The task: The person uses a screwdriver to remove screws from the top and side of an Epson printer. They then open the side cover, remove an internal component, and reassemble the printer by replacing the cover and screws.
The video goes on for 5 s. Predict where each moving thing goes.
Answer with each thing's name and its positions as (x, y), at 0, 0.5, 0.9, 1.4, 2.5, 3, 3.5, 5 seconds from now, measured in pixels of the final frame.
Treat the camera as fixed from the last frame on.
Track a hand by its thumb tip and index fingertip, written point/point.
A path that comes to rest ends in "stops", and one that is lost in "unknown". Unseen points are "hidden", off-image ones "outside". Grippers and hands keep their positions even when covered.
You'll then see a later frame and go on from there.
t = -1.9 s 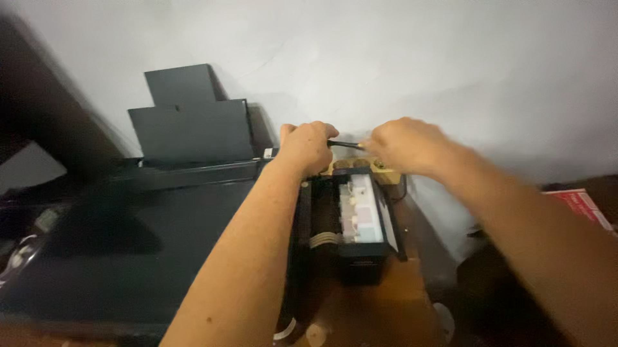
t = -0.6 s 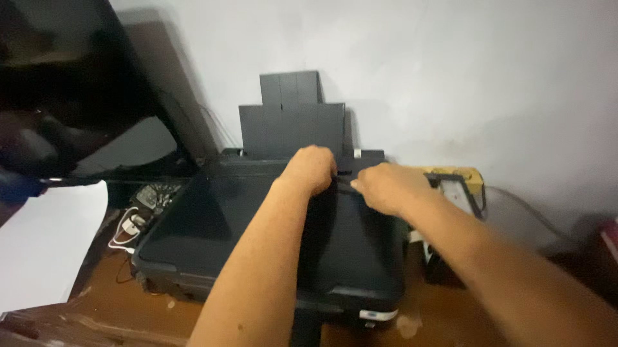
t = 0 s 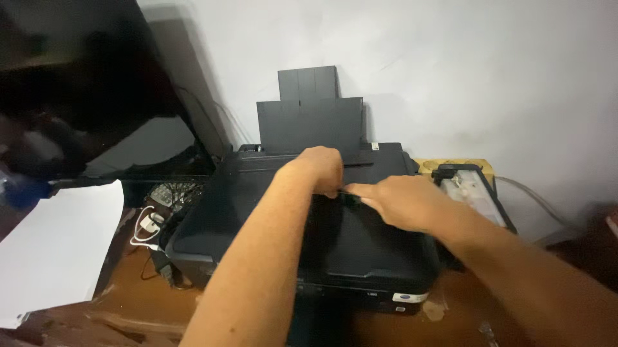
black and yellow toothbrush: (351, 193) (346, 239) (362, 272) (286, 267) (398, 254) (418, 192) (482, 171) (512, 218)
left hand: (329, 198)/(334, 186) (318, 245)/(318, 230) (292, 257)/(307, 237) (223, 244)/(253, 227) (253, 223)/(256, 215) (372, 211)/(380, 206) (427, 195)/(418, 185) (488, 239)/(444, 182)
right hand: (366, 202)/(350, 191) (364, 250)/(342, 232) (384, 287)/(355, 258) (304, 276)/(280, 250) (409, 270)/(393, 235) (438, 211)/(424, 181) (499, 183)/(477, 166) (533, 228)/(522, 203)

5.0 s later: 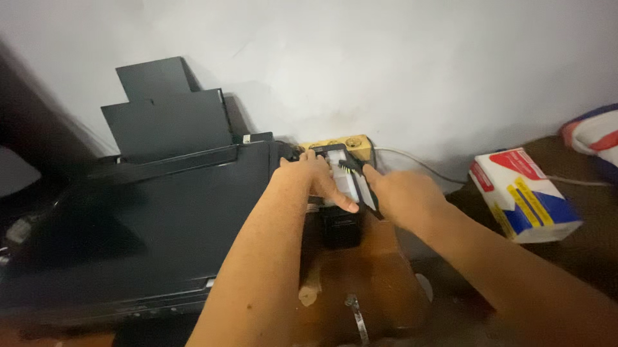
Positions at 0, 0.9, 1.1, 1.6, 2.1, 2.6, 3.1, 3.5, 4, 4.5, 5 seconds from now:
black and yellow toothbrush: (369, 191) (349, 172) (353, 169) (345, 166) (347, 170) (357, 177) (381, 175) (396, 179) (337, 156) (350, 167) (355, 172)
black ink tank cover: (368, 187) (368, 187) (368, 187) (368, 187) (368, 187) (368, 187) (368, 187) (365, 174) (331, 169) (337, 185) (329, 184)
left hand: (350, 215)/(320, 163) (315, 168)/(306, 128) (311, 166)/(303, 126) (308, 164)/(303, 122) (316, 173)/(308, 132) (318, 179)/(321, 137) (322, 186)/(321, 142) (320, 178)/(320, 143) (318, 162)/(328, 154) (316, 182)/(311, 170) (316, 188)/(310, 182)
right hand: (385, 198)/(376, 175) (355, 170)/(346, 150) (362, 170)/(356, 157) (357, 171)/(343, 149) (357, 172)/(346, 150) (377, 183)/(359, 158) (381, 185)/(388, 194) (385, 189)/(390, 196) (330, 167)/(341, 179) (343, 173)/(353, 172) (362, 181)/(360, 168)

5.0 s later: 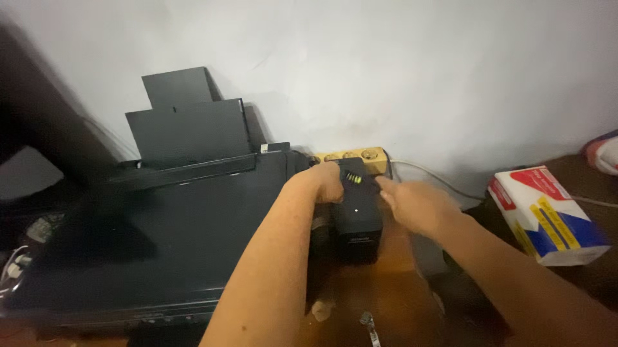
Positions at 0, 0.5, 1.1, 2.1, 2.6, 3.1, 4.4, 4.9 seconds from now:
black and yellow toothbrush: (377, 184) (369, 184) (255, 202) (97, 252) (93, 255) (137, 256) (214, 160) (214, 146)
black printer feed guard flap: (182, 174) (182, 174) (182, 174) (182, 174) (182, 174) (182, 174) (195, 166) (200, 170)
left hand: (335, 197)/(329, 191) (326, 188)/(322, 177) (194, 220)/(205, 208) (53, 259)/(49, 254) (63, 255)/(66, 257) (30, 269)/(34, 277) (140, 187)/(151, 170) (145, 183)/(148, 176)
right hand: (384, 193)/(381, 180) (374, 189)/(369, 179) (232, 214)/(213, 206) (61, 268)/(61, 261) (65, 272)/(39, 272) (115, 280)/(87, 279) (190, 182)/(205, 164) (197, 150)/(204, 150)

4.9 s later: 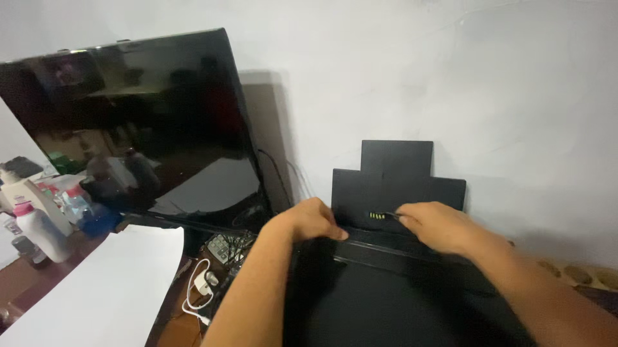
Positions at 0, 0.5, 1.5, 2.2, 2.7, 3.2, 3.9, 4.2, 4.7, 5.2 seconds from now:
black and yellow toothbrush: (415, 219) (420, 226) (359, 218) (366, 217) (372, 215) (433, 183) (462, 166) (493, 166) (420, 163) (420, 165)
black printer feed guard flap: (401, 243) (388, 236) (388, 246) stops
left hand: (338, 241)/(332, 230) (333, 253)/(322, 217) (331, 268)/(307, 237) (332, 262)/(309, 239) (304, 223)/(308, 219) (349, 203)/(352, 186) (362, 190)/(359, 175) (373, 198)/(366, 178) (368, 163)/(364, 161) (360, 174)/(358, 168)
right hand: (400, 220)/(397, 217) (414, 230)/(407, 231) (345, 221)/(334, 212) (347, 213)/(345, 211) (346, 215)/(350, 213) (411, 183)/(414, 180) (437, 172)/(438, 169) (467, 172)/(472, 176) (417, 167)/(426, 164) (415, 167)/(434, 175)

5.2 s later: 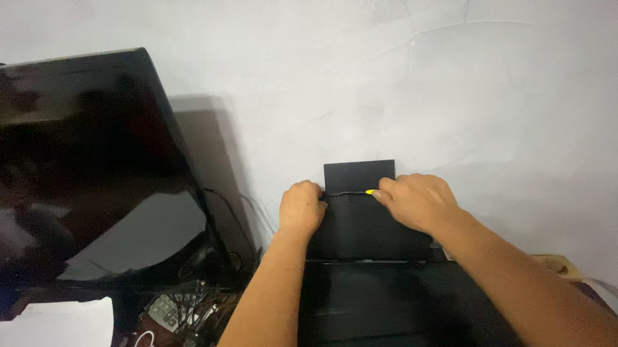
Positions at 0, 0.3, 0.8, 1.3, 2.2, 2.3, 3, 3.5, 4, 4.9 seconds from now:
black and yellow toothbrush: (380, 193) (406, 188) (398, 181) (405, 194) (449, 192) (456, 194) (432, 195) (420, 183) (418, 198) (420, 202)
left hand: (321, 205)/(318, 199) (319, 205)/(317, 198) (319, 204)/(314, 198) (316, 201)/(315, 197) (394, 196)/(396, 194) (408, 209)/(405, 203) (427, 255)/(413, 243) (428, 222)/(410, 219) (427, 238)/(408, 240) (425, 236)/(410, 240)
right hand: (377, 196)/(395, 201) (401, 190)/(419, 195) (394, 185)/(413, 196) (401, 196)/(416, 200) (443, 194)/(458, 203) (452, 201)/(469, 203) (423, 167)/(452, 167) (403, 156)/(412, 162) (403, 174)/(412, 184) (405, 176)/(419, 186)

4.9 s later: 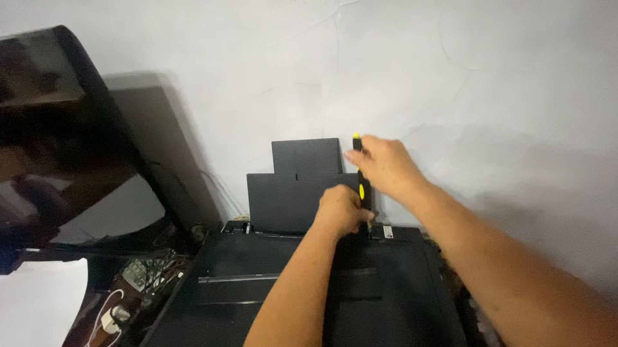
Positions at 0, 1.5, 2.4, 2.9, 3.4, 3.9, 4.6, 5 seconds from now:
black and yellow toothbrush: (361, 181) (261, 230) (248, 236) (262, 244) (342, 256) (447, 262) (443, 228) (440, 215)
left hand: (372, 216)/(358, 219) (224, 235)/(221, 230) (228, 241)/(229, 229) (217, 240)/(220, 231) (266, 283)/(268, 259) (269, 306)/(284, 281) (368, 241)/(385, 238) (376, 236)/(385, 232)
right hand: (347, 155)/(362, 166) (248, 232)/(231, 226) (234, 237)/(232, 226) (244, 242)/(239, 229) (324, 251)/(314, 237) (422, 253)/(404, 235) (395, 227)/(423, 238) (400, 220)/(423, 232)

